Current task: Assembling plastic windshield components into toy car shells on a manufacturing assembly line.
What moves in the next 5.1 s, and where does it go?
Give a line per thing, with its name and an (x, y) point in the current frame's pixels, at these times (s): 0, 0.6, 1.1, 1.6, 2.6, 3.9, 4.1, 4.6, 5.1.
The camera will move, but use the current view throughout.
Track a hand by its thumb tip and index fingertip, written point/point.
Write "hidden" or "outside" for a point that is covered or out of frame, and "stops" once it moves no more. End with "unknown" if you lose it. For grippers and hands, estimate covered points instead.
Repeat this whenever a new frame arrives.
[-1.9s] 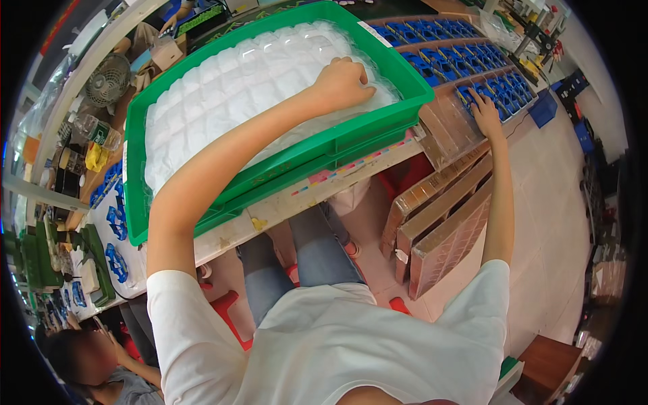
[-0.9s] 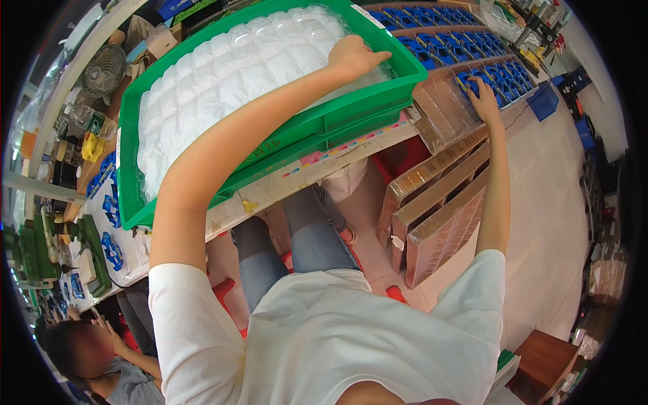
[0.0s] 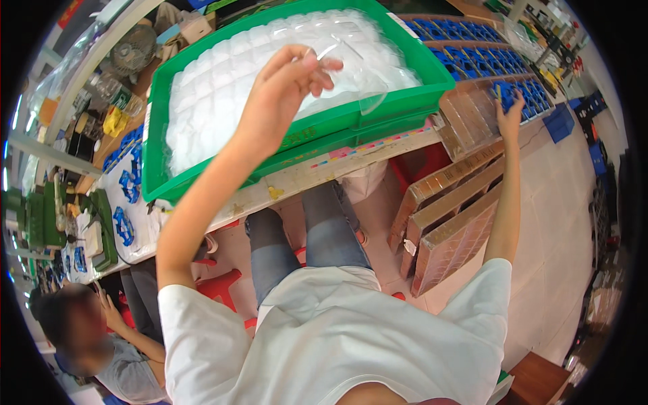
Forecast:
blue toy car shell: (505, 97) (394, 195) (318, 242) (297, 253) (280, 234) (290, 223) (289, 211) (300, 196) (303, 198)
clear plastic windshield: (354, 76) (273, 150) (152, 220) (166, 204) (187, 209) (222, 188) (252, 208) (297, 220) (290, 220)
left hand: (308, 60)/(318, 62) (230, 160)/(242, 152) (150, 259)/(157, 256) (166, 230)/(171, 227) (178, 244)/(185, 242) (217, 220)/(220, 222) (251, 236)/(244, 231) (296, 262)/(297, 247) (290, 259)/(293, 245)
right hand: (498, 97)/(515, 89) (429, 188)/(383, 147) (322, 230)/(307, 213) (298, 235)/(280, 239) (284, 244)/(285, 217) (306, 219)/(292, 205) (309, 213)/(292, 192) (318, 205)/(303, 179) (322, 212)/(309, 179)

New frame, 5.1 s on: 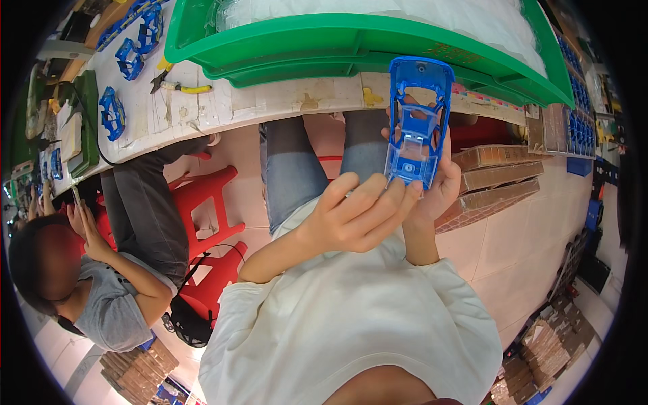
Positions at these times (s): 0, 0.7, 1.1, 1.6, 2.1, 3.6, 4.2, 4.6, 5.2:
blue toy car shell: (417, 124) (403, 120) (402, 125) (385, 127) (383, 121) (343, 137) (344, 136) (344, 141) (319, 126)
clear plastic windshield: (413, 150) (406, 138) (405, 139) (388, 140) (384, 137) (346, 147) (341, 145) (343, 148) (330, 138)
left hand: (391, 196)/(414, 185) (410, 179)/(406, 143) (410, 183)/(404, 131) (398, 180)/(394, 123) (397, 176)/(388, 121) (326, 137)/(309, 100) (326, 134)/(318, 112) (327, 138)/(318, 118) (305, 122)/(295, 107)
right hand: (448, 154)/(431, 105) (438, 157)/(419, 110) (440, 165)/(423, 112) (424, 165)/(409, 114) (421, 165)/(412, 108) (354, 174)/(357, 120) (351, 128)/(358, 125) (351, 132)/(367, 132) (347, 148)/(344, 135)

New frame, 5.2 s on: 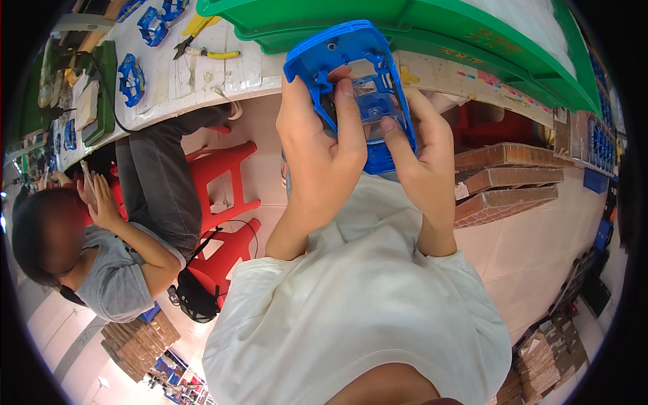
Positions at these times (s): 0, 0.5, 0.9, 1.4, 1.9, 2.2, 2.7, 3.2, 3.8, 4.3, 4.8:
blue toy car shell: (354, 97) (362, 103) (356, 94) (345, 106) (165, 52) (120, 24) (115, 49) stops
clear plastic windshield: (369, 108) (374, 112) (368, 101) (344, 108) (170, 54) hidden hidden hidden hidden hidden hidden
left hand: (344, 87)/(335, 71) (350, 94)/(340, 75) (348, 81)/(340, 68) (327, 93)/(309, 75) (174, 36)/(152, 40) (131, 29)/(115, 25) (107, 15)/(103, 12) (214, 32)/(190, 37) (173, 83)/(170, 88) outside/(270, 384) (261, 378)/(256, 350)
right hand: (384, 121)/(383, 107) (387, 122)/(391, 118) (378, 121)/(382, 108) (356, 120)/(362, 114) (292, 191)/(283, 126) (324, 177)/(314, 143) (334, 188)/(320, 172) unknown

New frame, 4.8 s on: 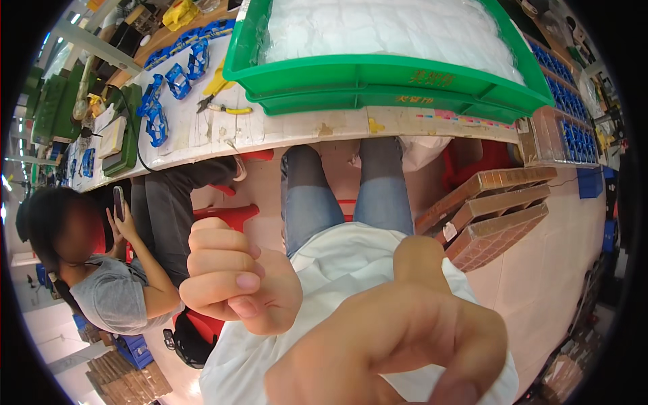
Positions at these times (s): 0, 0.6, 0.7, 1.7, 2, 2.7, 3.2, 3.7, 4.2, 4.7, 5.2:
left hand: (242, 302)/(243, 277) (248, 267)/(250, 244) (250, 263)/(252, 241) unknown
right hand: outside (478, 380)/(406, 400) (478, 380)/(406, 400) outside unknown

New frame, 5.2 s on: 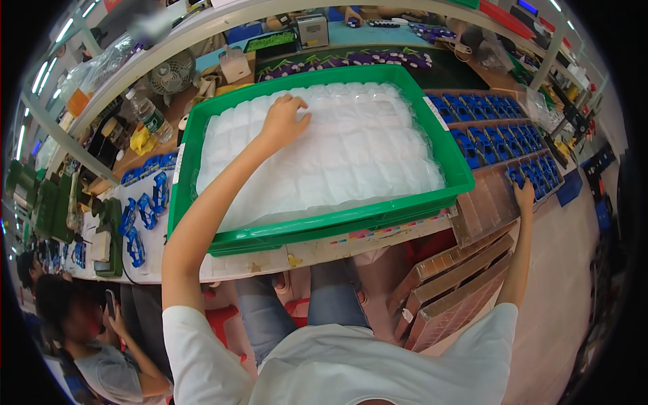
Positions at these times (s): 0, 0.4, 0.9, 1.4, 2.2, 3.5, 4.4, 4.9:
blue toy car shell: (516, 179) (520, 178) (550, 187) (430, 277) (299, 302) (325, 277) (309, 274) (302, 280)
clear plastic windshield: hidden (318, 96) (329, 92) (265, 245) (262, 294) (222, 241) (269, 264) (209, 325)
left hand: (307, 117)/(304, 106) (322, 105)/(307, 89) (314, 115)/(320, 105) (251, 274)/(252, 262) (242, 287)/(256, 274) (209, 265)/(211, 260) (255, 291)/(249, 289) (200, 319)/(199, 315)
right hand: (515, 180)/(525, 176) (518, 179)/(526, 175) (544, 185)/(550, 192) (462, 269)/(412, 243) (328, 289)/(278, 275) (338, 275)/(342, 258) (340, 284)/(319, 272) (321, 305)/(316, 275)

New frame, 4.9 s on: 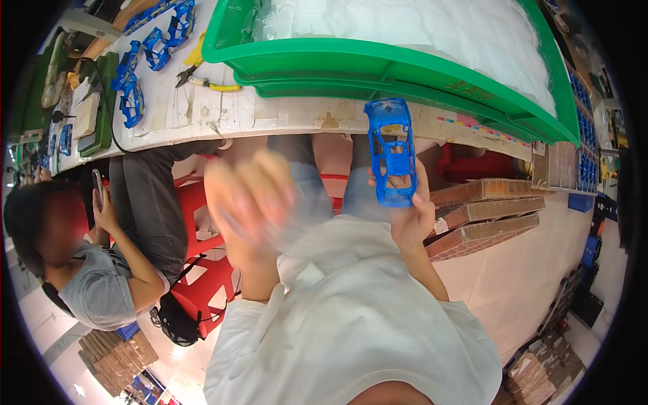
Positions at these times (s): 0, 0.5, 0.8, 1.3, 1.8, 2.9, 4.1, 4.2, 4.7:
blue toy car shell: (392, 153) (388, 181) (399, 171) (408, 165) (404, 168) (393, 164) (381, 163) (381, 163) (376, 161)
clear plastic windshield: (278, 221) (392, 193) (391, 203) (398, 196) (394, 209) (391, 182) (381, 183) stops
left hand: (259, 207)/(254, 198) (348, 223)/(363, 223) (368, 241)/(384, 233) (368, 241)/(391, 230) (371, 244)/(387, 237) (372, 226)/(394, 215) (368, 221)/(379, 212) (370, 218)/(381, 209) (364, 216)/(375, 209)
right hand: (418, 194)/(405, 151) (411, 220)/(401, 162) (433, 189)/(403, 155) (450, 178)/(394, 158) (437, 178)/(404, 149) (432, 177)/(399, 146) (417, 176)/(393, 150) (416, 174)/(393, 152) (411, 173)/(391, 145)

